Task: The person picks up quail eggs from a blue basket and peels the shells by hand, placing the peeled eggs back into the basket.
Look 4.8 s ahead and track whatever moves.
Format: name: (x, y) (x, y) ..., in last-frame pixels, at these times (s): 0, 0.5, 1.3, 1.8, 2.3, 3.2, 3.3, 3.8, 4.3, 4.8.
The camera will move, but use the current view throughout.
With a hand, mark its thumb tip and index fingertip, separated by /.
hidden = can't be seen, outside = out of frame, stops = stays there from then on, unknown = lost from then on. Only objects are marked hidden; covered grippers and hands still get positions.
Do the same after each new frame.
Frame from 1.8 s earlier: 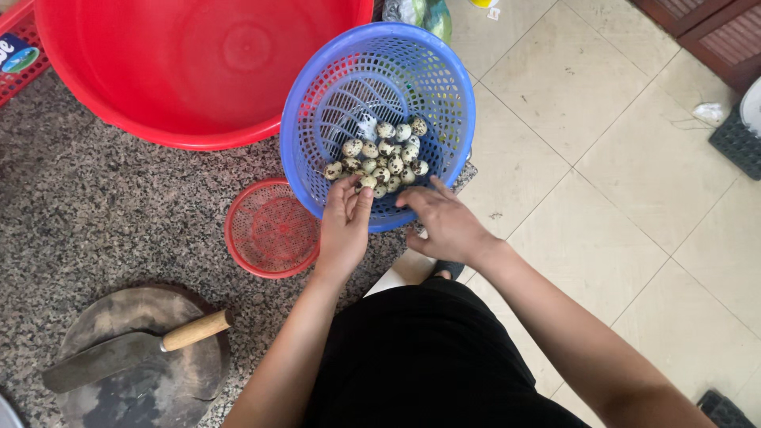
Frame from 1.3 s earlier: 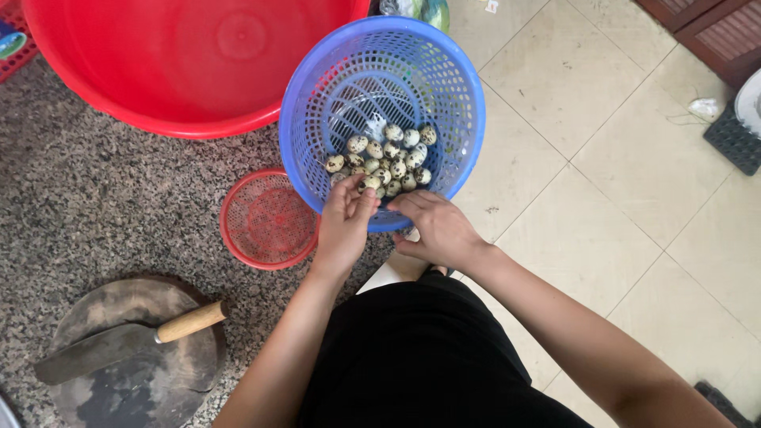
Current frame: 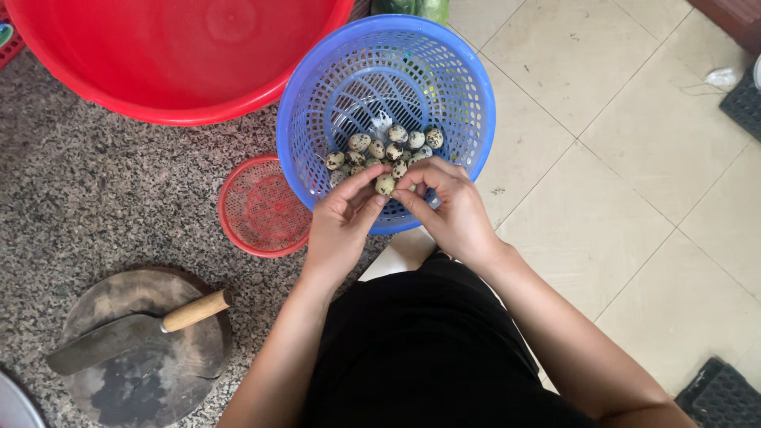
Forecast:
left hand: (383, 198)/(383, 165) (385, 197)/(382, 166) (380, 193)/(373, 171) (385, 197)/(376, 166) (385, 200)/(389, 174) (369, 192)/(374, 170) (369, 191)/(375, 169) (380, 197)/(372, 172) (383, 197)/(374, 178) (371, 194)/(361, 173)
right hand: (398, 196)/(402, 189) (400, 196)/(403, 189) (407, 186)/(407, 172) (402, 186)/(400, 179) (402, 192)/(403, 189) (419, 180)/(416, 171) (422, 181)/(414, 169) (407, 179)/(399, 175) (403, 185)/(395, 178) (407, 199)/(415, 193)

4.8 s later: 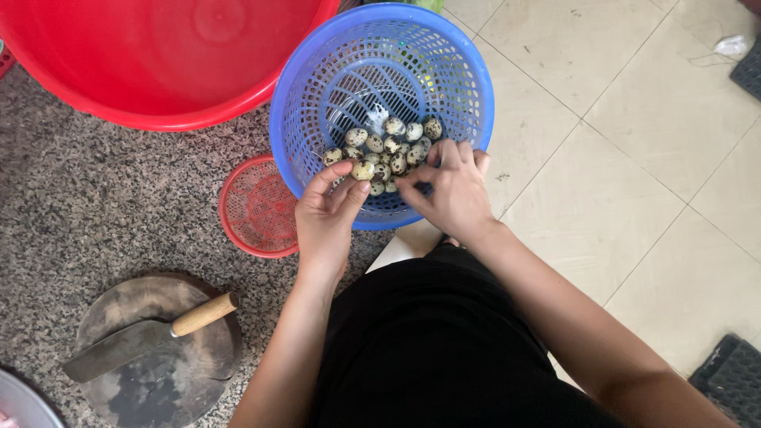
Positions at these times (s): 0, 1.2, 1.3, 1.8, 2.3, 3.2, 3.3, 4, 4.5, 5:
speckled quail egg: (364, 170) (374, 176) (375, 175) (379, 177) (376, 171) (383, 178) (385, 179) (379, 176) (381, 177) (387, 183)
left hand: (364, 187)/(352, 167) (375, 189)/(368, 164) (375, 190)/(368, 165) (378, 192)/(370, 164) (367, 183)/(368, 160) (374, 185)/(376, 164) (376, 186)/(378, 166) (366, 179)/(376, 165) (374, 184)/(373, 163) (380, 187)/(384, 169)
right hand: (401, 190)/(409, 184) (392, 175)/(387, 164) (392, 174)/(387, 163) (395, 175)/(396, 167) (403, 172)/(411, 171) (395, 183)/(398, 170) (398, 186)/(401, 172) (408, 173)/(405, 153) (396, 181)/(399, 167) (395, 191)/(403, 175)

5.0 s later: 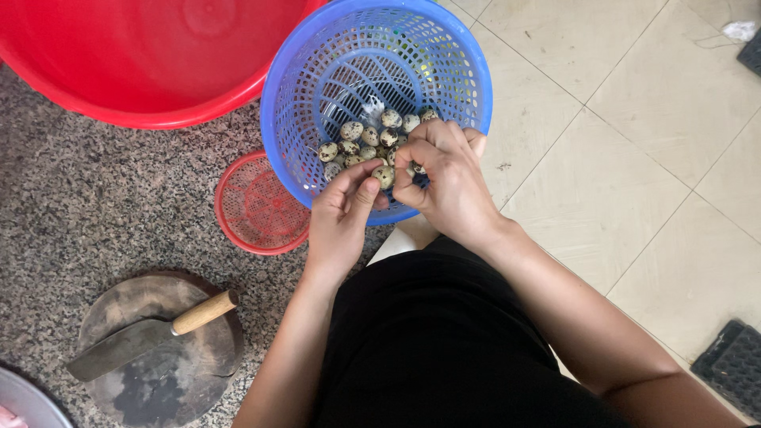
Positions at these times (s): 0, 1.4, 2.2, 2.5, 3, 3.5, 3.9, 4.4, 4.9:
speckled quail egg: (383, 176) (374, 177) (379, 180) (381, 180) (373, 176) (387, 186) (385, 183) (379, 174) (356, 159)
left hand: (376, 181)/(380, 162) (368, 179)/(371, 157) (375, 186)/(374, 164) (376, 188)/(374, 170) (368, 190)/(360, 162) (371, 187)/(392, 179) (366, 180)/(378, 172) (364, 180)/(370, 165) (343, 171)/(350, 152)
right hand: (392, 184)/(400, 168) (387, 183)/(383, 167) (390, 180)/(393, 168) (393, 178)/(396, 166) (397, 171)/(400, 166) (392, 171)/(397, 165) (400, 169)/(404, 163) (405, 163)/(411, 160) (405, 173)/(410, 171)

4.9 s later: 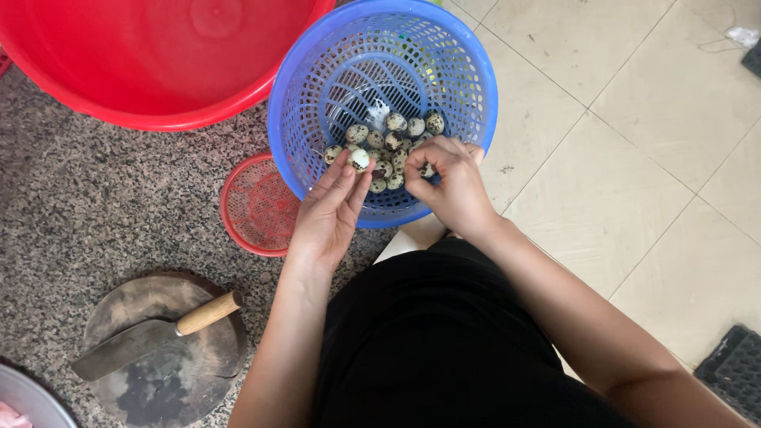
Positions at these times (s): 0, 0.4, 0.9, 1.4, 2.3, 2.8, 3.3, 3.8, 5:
speckled quail egg: (359, 159) (366, 164) (374, 168) (376, 172) (370, 167) (372, 166) (364, 167) (367, 167) (371, 164)
left hand: (346, 171)/(353, 152) (354, 175)/(357, 154) (365, 182)/(362, 158) (369, 185)/(367, 161) (357, 175)/(361, 157) (364, 178)/(364, 158) (353, 177)/(357, 158) (357, 177)/(360, 160) (366, 179)/(363, 160)
right hand: (407, 173)/(412, 171) (404, 165)/(403, 158) (388, 173)/(389, 158) (391, 172)/(388, 162) (411, 167)/(401, 157) (385, 173)/(390, 161) (439, 159)/(413, 147) (391, 171)/(392, 158) (385, 177)/(389, 166)

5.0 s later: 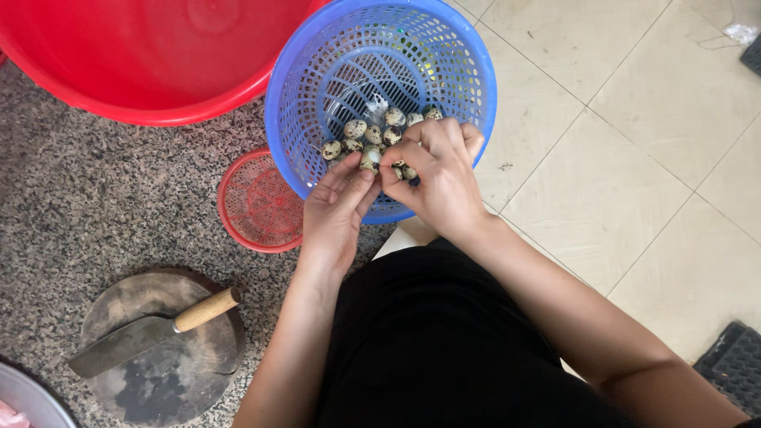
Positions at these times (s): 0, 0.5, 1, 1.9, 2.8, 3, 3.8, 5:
speckled quail egg: (370, 160) (365, 158) (369, 159) (358, 157) (356, 160) stops
left hand: (365, 176)/(362, 157) (353, 168)/(357, 154) (361, 170)/(362, 155) (351, 169)/(352, 155) (345, 172)/(348, 157) stops
right hand: (384, 173)/(389, 162) (405, 164)/(402, 142) (384, 170)/(386, 156) (421, 144)/(408, 150) (410, 123)/(392, 91) (388, 130)/(381, 74) (405, 149)/(411, 118) (439, 191)/(446, 150)

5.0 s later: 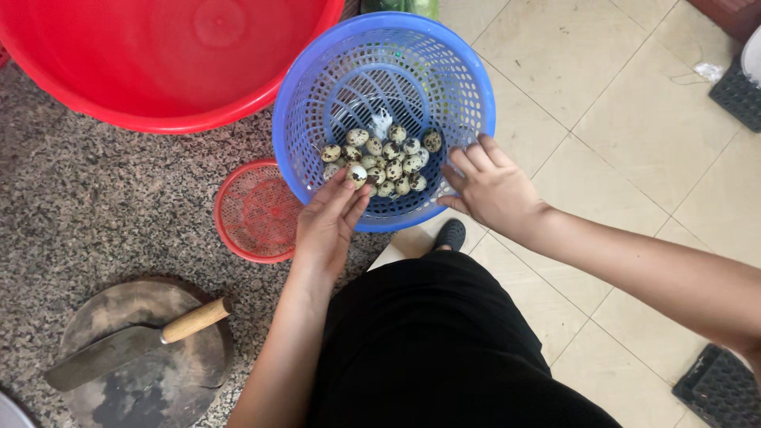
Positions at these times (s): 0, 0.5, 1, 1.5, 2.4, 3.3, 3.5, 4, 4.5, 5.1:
speckled quail egg: (357, 176) (359, 177) (363, 177) (364, 177) (398, 190) (403, 198) (402, 199) (402, 199) (395, 189) (384, 185)
left hand: (347, 184)/(348, 171) (349, 185)/(352, 172) (352, 184)/(356, 171) (355, 184)/(358, 171) (383, 190)/(388, 176) (391, 192)/(398, 182) (391, 191)/(397, 183) (393, 198)/(397, 184) (386, 199)/(386, 176) (375, 192)/(375, 173)
right hand: (440, 205)/(448, 165) (454, 181)/(440, 177) (454, 181)/(427, 155) (502, 144)/(482, 159) (412, 187)/(406, 173) (412, 195)/(411, 187) (413, 196)/(412, 186) (410, 192)/(410, 187) (411, 173)/(410, 174) (421, 172)/(398, 158)

